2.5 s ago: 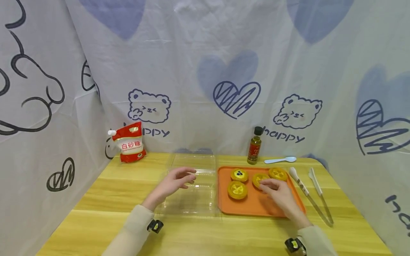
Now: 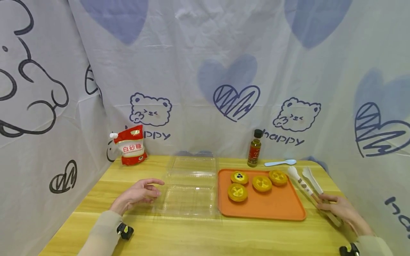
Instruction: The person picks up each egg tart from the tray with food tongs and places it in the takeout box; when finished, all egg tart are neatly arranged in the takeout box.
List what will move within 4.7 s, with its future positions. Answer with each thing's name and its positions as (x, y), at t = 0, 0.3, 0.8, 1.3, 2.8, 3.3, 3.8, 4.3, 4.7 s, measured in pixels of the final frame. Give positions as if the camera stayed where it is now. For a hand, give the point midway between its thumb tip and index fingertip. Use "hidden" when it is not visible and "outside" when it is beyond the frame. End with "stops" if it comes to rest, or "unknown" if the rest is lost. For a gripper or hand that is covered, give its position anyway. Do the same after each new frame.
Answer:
white-tipped food tongs: (312, 192) (311, 183) (303, 180) (298, 181) (297, 186) (298, 187) (298, 186) (294, 183) (288, 179)
yellow egg tart: (278, 177) (278, 177) (278, 177) (278, 177) (278, 177) (278, 177) (279, 176) (275, 173) (269, 168)
right hand: (310, 195) (310, 191) (304, 189) (302, 189) (303, 192) (302, 192) (303, 190) (299, 186) (293, 183)

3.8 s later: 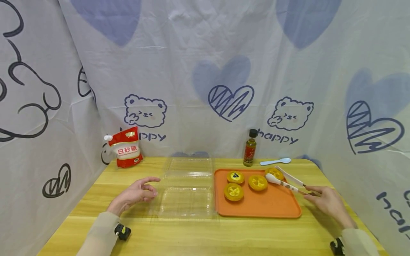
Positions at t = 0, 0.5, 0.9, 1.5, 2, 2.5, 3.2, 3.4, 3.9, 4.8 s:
white-tipped food tongs: (292, 184) (289, 181) (282, 178) (260, 175) (240, 176) (220, 179) (203, 182) (201, 184) (196, 189) (193, 188)
yellow egg tart: (274, 175) (270, 171) (264, 167) (242, 165) (221, 168) (201, 173) (183, 178) (180, 181) (175, 189) (172, 190)
right hand: (298, 188) (294, 184) (288, 182) (268, 179) (249, 180) (232, 182) (214, 182) (210, 182) (204, 186) (201, 185)

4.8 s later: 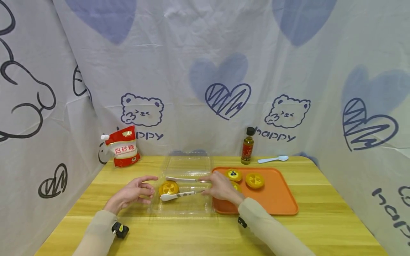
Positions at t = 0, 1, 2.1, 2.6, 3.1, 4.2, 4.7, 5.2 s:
white-tipped food tongs: (190, 187) (192, 187) (214, 182) (226, 180) (244, 180) (274, 182) (276, 185) (276, 186)
right hand: (199, 184) (201, 183) (224, 181) (236, 181) (251, 181) (279, 183) (281, 187) (281, 188)

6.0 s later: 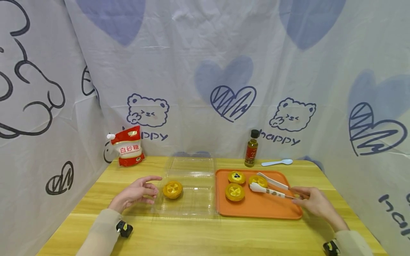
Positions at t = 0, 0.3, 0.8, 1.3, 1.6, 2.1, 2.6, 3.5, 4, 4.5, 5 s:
white-tipped food tongs: (279, 190) (277, 188) (268, 182) (257, 183) (248, 183) (230, 184) (220, 191) (206, 199) (204, 199) (204, 198) (208, 198)
yellow egg tart: (258, 183) (256, 181) (247, 173) (236, 174) (226, 173) (209, 176) (198, 185) (185, 199) (182, 200) stops
right hand: (284, 191) (282, 190) (273, 184) (264, 185) (255, 185) (241, 187) (230, 193) (216, 195) (213, 195) (213, 194) (218, 192)

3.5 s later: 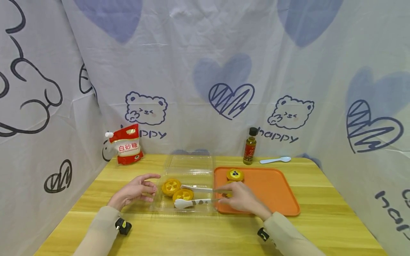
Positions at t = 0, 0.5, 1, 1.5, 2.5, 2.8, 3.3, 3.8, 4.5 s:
yellow egg tart: (183, 197) (181, 198) (181, 199) (181, 201) (174, 203) stops

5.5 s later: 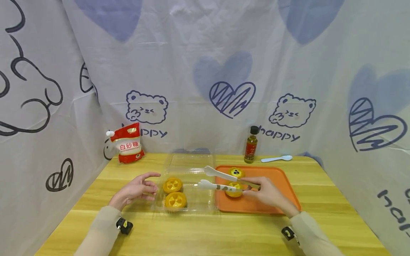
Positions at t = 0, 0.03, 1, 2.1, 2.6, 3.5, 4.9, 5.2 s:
white-tipped food tongs: (228, 183) (229, 183) (249, 186) (258, 192) (258, 192) (256, 186) (226, 184) (223, 184)
yellow egg tart: (234, 190) (234, 190) (234, 190) (234, 190) (233, 189) (232, 180) (201, 182) (198, 182)
right hand: (237, 183) (239, 183) (256, 185) (264, 189) (264, 189) (264, 186) (234, 183) (230, 182)

